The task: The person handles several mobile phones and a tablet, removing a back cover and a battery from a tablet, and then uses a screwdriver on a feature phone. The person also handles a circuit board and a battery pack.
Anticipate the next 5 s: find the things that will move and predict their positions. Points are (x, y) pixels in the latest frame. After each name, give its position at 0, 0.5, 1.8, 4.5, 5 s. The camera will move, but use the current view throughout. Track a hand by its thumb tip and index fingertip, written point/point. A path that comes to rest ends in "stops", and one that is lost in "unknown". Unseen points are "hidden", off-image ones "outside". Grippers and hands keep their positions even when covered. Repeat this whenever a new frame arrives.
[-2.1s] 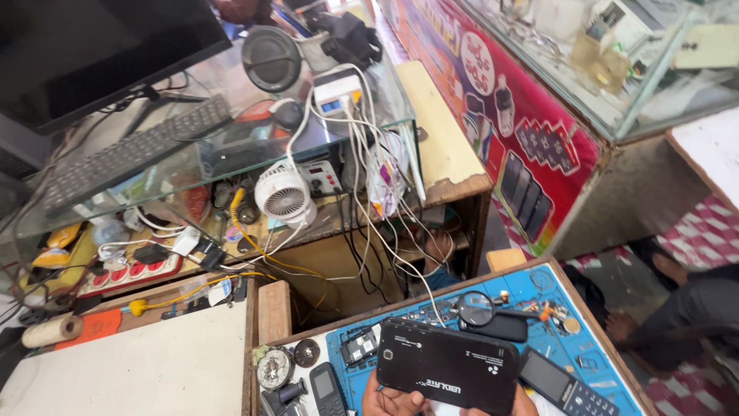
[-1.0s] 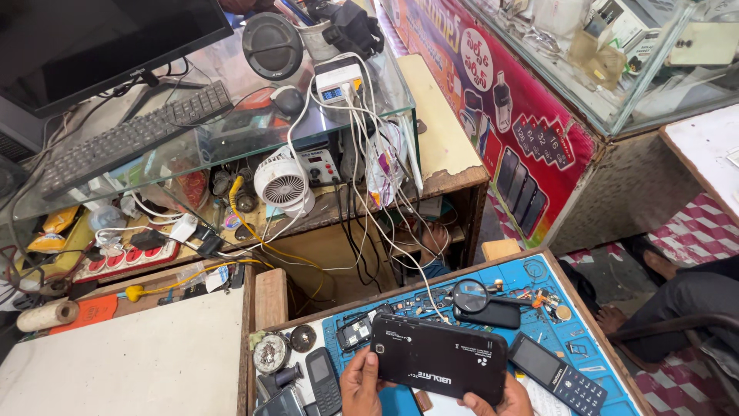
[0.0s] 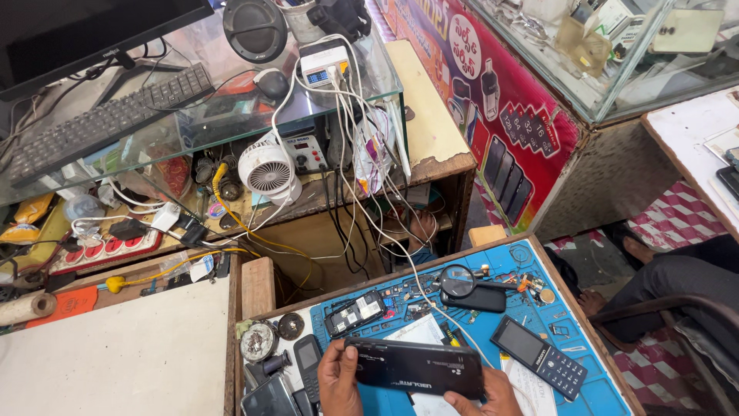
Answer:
black tablet: (413, 369) (419, 371) (428, 372) hidden hidden
left hand: (351, 345)/(358, 346) (368, 353)/(368, 343) (371, 360)/(372, 356) (475, 333)/(470, 309) (429, 333)/(427, 309)
right hand: (448, 396)/(450, 367) (459, 385)/(452, 365) (484, 376)/(476, 352) (608, 215)/(611, 209) (673, 299)/(678, 290)

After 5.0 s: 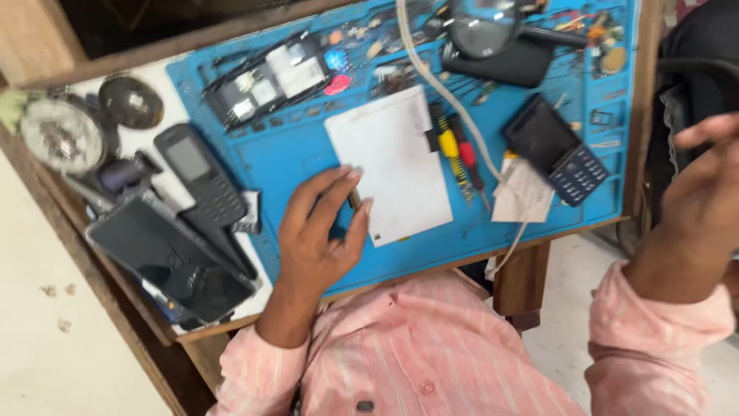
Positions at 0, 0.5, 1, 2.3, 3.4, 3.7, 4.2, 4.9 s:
silver-white tablet display panel: (389, 164) (445, 185) (375, 190) (299, 227) (280, 169) (300, 196) (306, 201) (309, 215)
dark blue keypad phone: (555, 149) (555, 149) (555, 149) (548, 156) (349, 232) (331, 229) (319, 231) (287, 254)
metal tweezers: hidden hidden hidden hidden (508, 134) (508, 134) (517, 163) (367, 214)
left hand: (357, 206)/(353, 178) (339, 248)/(326, 223) (339, 245)/(304, 224) (345, 260)/(325, 204) (341, 235)/(331, 201) (329, 234)/(310, 200) (311, 232)/(303, 197) (263, 256)/(277, 215)
right hand: (705, 138)/(719, 125) (357, 291)/(346, 227) (373, 266)/(363, 218) (527, 186)/(573, 133) (378, 278)/(380, 219) (487, 189)/(500, 160) (521, 178)/(512, 172) (378, 240)/(372, 231)

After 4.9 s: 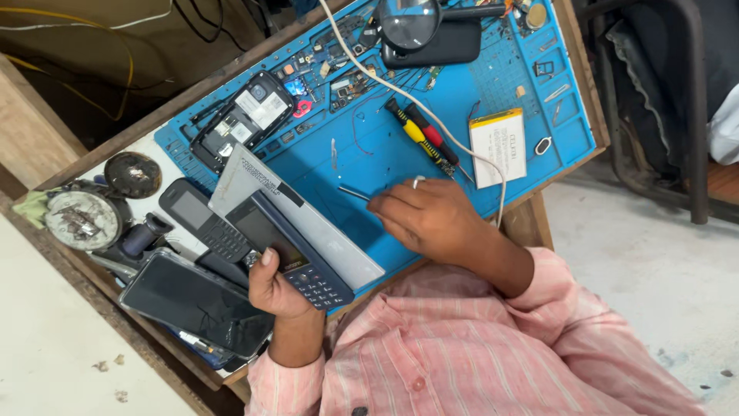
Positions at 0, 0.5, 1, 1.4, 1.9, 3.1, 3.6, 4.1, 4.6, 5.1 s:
silver-white tablet display panel: (296, 220) (297, 246) (320, 225) (337, 218) (332, 224) (326, 210) (340, 210) (307, 205) (317, 200) (321, 206)
dark blue keypad phone: (289, 251) (289, 276) (310, 253) (325, 243) (323, 250) (328, 236) (338, 236) (310, 233) (318, 228) (324, 232)
metal tweezers: (367, 198) (408, 212) stops
yellow and red screwdrivers: (424, 135) (424, 135) (424, 135) (424, 135) (424, 135) (424, 135) (424, 135) (424, 135) (430, 136) (419, 149)
left hand: (267, 254)/(275, 211) (267, 270)/(289, 227) (290, 241)/(301, 208) (308, 231)/(327, 219) (310, 236)/(327, 213) (323, 233)/(306, 198) (329, 226)/(323, 198) (308, 241)/(296, 206) (308, 232)/(299, 196) (312, 237)/(297, 197)
right hand: (383, 221)/(377, 212) (345, 179)/(330, 170) (359, 184)/(341, 170) (352, 155)/(337, 142) (492, 94)/(487, 72) (458, 100)/(475, 36) (473, 84)/(478, 40) (494, 170)/(508, 133) (423, 161)/(443, 131) (429, 175)/(428, 144)

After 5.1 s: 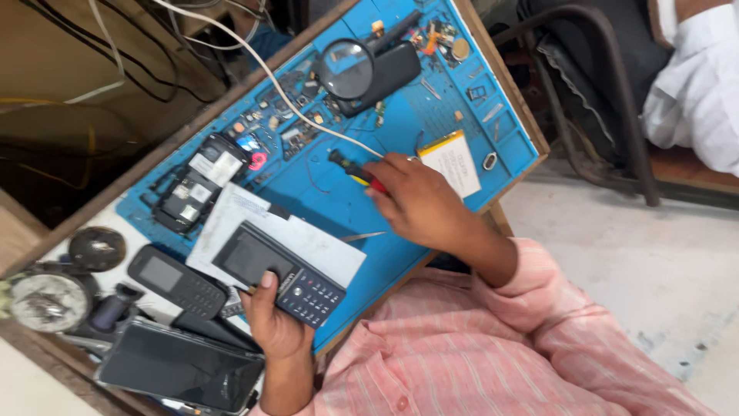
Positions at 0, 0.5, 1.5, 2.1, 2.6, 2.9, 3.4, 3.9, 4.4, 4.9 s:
silver-white tablet display panel: (275, 248) (276, 244) (273, 240) (276, 242) (278, 245) (278, 244) (291, 252) (305, 263) (318, 265) (318, 257)
dark blue keypad phone: (278, 274) (279, 271) (274, 266) (275, 270) (276, 273) (275, 273) (295, 274) (306, 283) (319, 280) (319, 273)
yellow and red screwdrivers: (365, 177) (483, 31) (456, 59) stops
left hand: (268, 281)/(251, 242) (269, 275)/(260, 237) (267, 271)/(258, 231) (266, 273)/(259, 235) (266, 274)/(264, 238) (265, 275)/(261, 238) (282, 272)/(272, 243) (295, 278)/(294, 248) (308, 276)/(308, 251) (308, 271)/(306, 247)
right hand: (373, 201)/(366, 173) (474, 45)/(475, 25) (510, 73)/(508, 66) (439, 101)/(430, 82) (441, 105)/(431, 86) (440, 108)/(427, 80) (436, 109)/(438, 75) (441, 130)/(442, 99) (450, 132)/(444, 114) (422, 155)/(400, 126)

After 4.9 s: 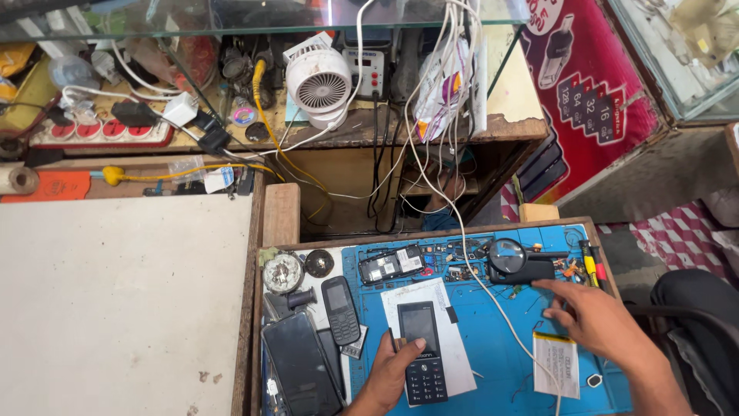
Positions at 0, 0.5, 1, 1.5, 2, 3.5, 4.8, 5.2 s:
silver-white tablet display panel: (428, 340) (409, 330) (387, 329) (420, 340) (416, 358) (419, 343) (414, 344) (409, 346)
dark blue keypad phone: (423, 352) (401, 342) (383, 346) (423, 358) (417, 376) (420, 364) (415, 366) (411, 368)
left hand: (419, 342)/(422, 329) (403, 340)/(398, 312) (385, 342)/(374, 313) (425, 353)/(413, 333) (419, 372)/(404, 353) (425, 359)/(412, 341) (419, 363)/(403, 342) (415, 362)/(397, 341)
right hand: (548, 309)/(538, 282) (551, 320)/(547, 309) (563, 330)/(561, 321) (738, 329)/outside outside (629, 371)/(635, 357) (637, 383)/(639, 373) (624, 381)/(626, 373)

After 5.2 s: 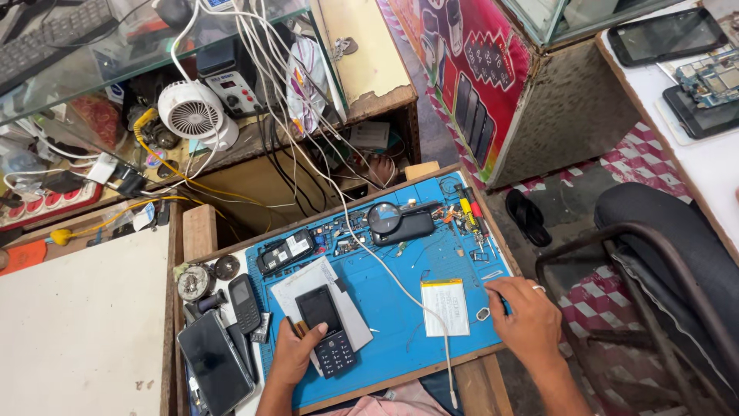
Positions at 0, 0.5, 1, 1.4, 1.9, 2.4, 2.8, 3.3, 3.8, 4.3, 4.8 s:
silver-white tablet display panel: (321, 312) (325, 310) (322, 308) (322, 308) (323, 304) (323, 306) (328, 292) (334, 294) (350, 289) stops
dark blue keypad phone: (326, 332) (329, 328) (325, 326) (324, 326) (325, 322) (326, 324) (333, 311) (338, 316) (358, 310) stops
flat white battery with yellow edge: (445, 307) (445, 307) (445, 307) (445, 307) (445, 307) (445, 307) (445, 307) (445, 307) (445, 307) (452, 268) (500, 222)
left hand: (323, 324)/(314, 311) (326, 324)/(317, 311) (323, 321)/(318, 307) (323, 319)/(321, 308) (323, 316)/(321, 304) (324, 318)/(321, 306) (330, 307)/(327, 294) (337, 316)/(336, 297) (360, 309)/(360, 305) (360, 307)/(359, 299) (358, 310)/(358, 299)
right hand: (493, 292)/(491, 283) (493, 290)/(491, 281) (499, 293)/(490, 281) (500, 292)/(490, 278) (500, 288)/(491, 272) (496, 287)/(494, 277) (491, 274)/(492, 263) (511, 257)/(505, 250) (452, 304)/(456, 264) (441, 293)/(447, 263) (508, 239)/(503, 222)

